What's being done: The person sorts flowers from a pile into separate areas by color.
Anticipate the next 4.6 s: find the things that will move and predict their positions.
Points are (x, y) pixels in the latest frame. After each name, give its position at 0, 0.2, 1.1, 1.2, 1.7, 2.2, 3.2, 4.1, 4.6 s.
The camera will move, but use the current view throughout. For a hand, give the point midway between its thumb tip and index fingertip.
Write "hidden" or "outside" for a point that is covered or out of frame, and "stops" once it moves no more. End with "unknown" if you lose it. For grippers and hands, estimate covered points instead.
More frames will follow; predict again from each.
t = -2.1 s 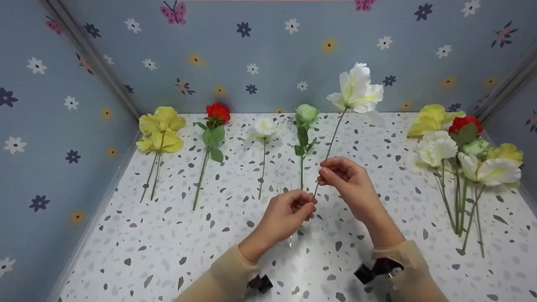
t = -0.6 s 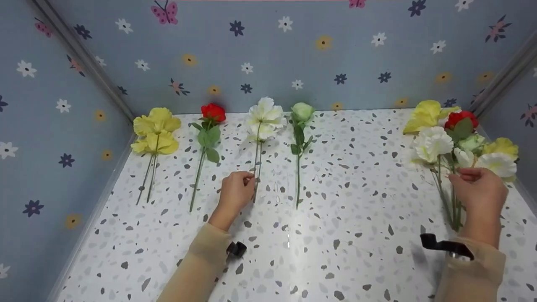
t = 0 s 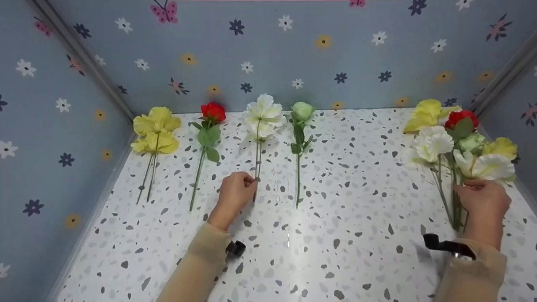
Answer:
yellow flower: (431, 122) (431, 122) (437, 119) (444, 114) (487, 88) (378, 87) (316, 116) (321, 121) (321, 120)
left hand: (250, 179) (250, 181) (247, 182) (246, 182) (247, 176) (283, 179) (307, 207) (304, 196) (287, 185)
right hand: (455, 180) (450, 181) (454, 173) (455, 168) (451, 144) (350, 152) (305, 171) (303, 174) (315, 167)

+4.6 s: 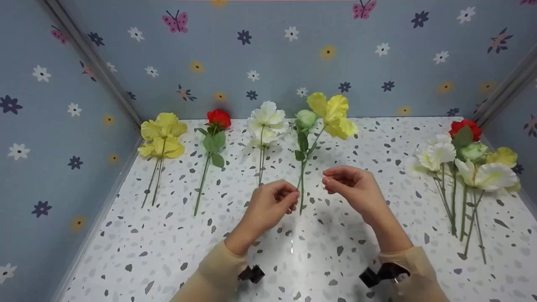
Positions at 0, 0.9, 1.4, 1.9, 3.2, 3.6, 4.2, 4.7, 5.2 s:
yellow flower: (326, 128) (166, 123) (171, 127) stops
red rose: (462, 142) (462, 142) (462, 142) (463, 142) (488, 104) (438, 96) (355, 111) (352, 120) (343, 121)
left hand: (292, 190) (153, 166) (147, 177) (152, 183) (155, 181) (180, 160) (281, 183) (304, 201) unknown
right hand: (319, 173) (451, 184) (445, 190) (445, 190) (454, 154) (409, 147) (333, 163) (316, 172) (314, 171)

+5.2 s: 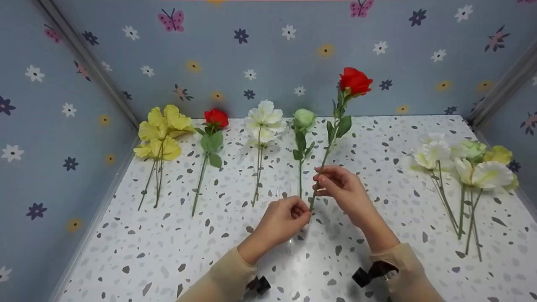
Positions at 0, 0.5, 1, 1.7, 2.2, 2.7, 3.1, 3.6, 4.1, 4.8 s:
red rose: (341, 120) (337, 121) (335, 121) (239, 97) (219, 126) (217, 140) (219, 141) stops
white flower: (479, 180) (479, 180) (479, 180) (479, 180) (479, 180) (479, 180) (479, 180) (481, 173) (480, 140) (365, 139)
right hand: (312, 171) (313, 171) (309, 174) (376, 160) (444, 171) (464, 189) (464, 196) (463, 184) (455, 152) (349, 155)

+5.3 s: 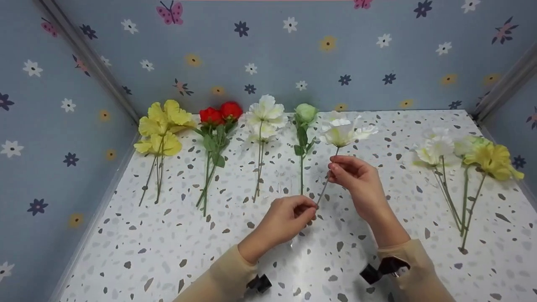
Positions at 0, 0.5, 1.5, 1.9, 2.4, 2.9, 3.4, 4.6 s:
white flower: (341, 143) (335, 136) (272, 103) (260, 128) (270, 136) (260, 131) stops
white flower: (441, 151) (441, 151) (441, 151) (441, 151) (441, 151) (441, 151) (442, 151) (376, 117)
left hand: (311, 205) (309, 202) (258, 166) (249, 173) (255, 181) (246, 182) (247, 183) (300, 187)
right hand: (326, 160) (317, 168) (424, 159) (440, 184) (437, 189) (435, 187) (435, 187) (352, 152)

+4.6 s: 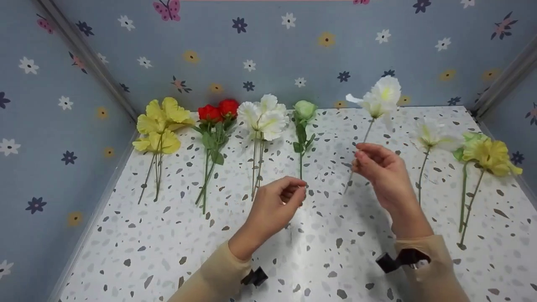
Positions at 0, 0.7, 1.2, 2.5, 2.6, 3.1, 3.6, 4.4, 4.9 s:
white flower: (375, 113) (330, 128) (327, 129) (262, 116) stops
left hand: (299, 184) (310, 197) (309, 197) (252, 160) (252, 161) stops
right hand: (351, 148) (314, 167) (311, 169) (423, 168) (422, 170) (415, 175) stops

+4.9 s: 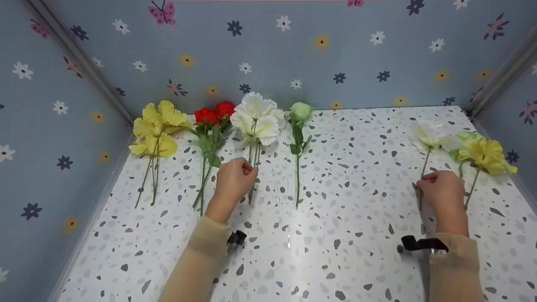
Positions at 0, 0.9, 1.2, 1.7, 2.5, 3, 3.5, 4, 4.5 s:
white flower: (430, 145) (373, 109) (347, 117) (352, 123) (338, 130) (256, 122) (251, 142) (254, 143) (261, 148)
left hand: (248, 167) (295, 177) (312, 192) (315, 199) (306, 190) (247, 172) (240, 192) (243, 184) (244, 188)
right hand: (411, 177) (346, 157) (322, 167) (328, 160) (315, 169) (396, 156) (466, 184) (464, 191) (461, 192)

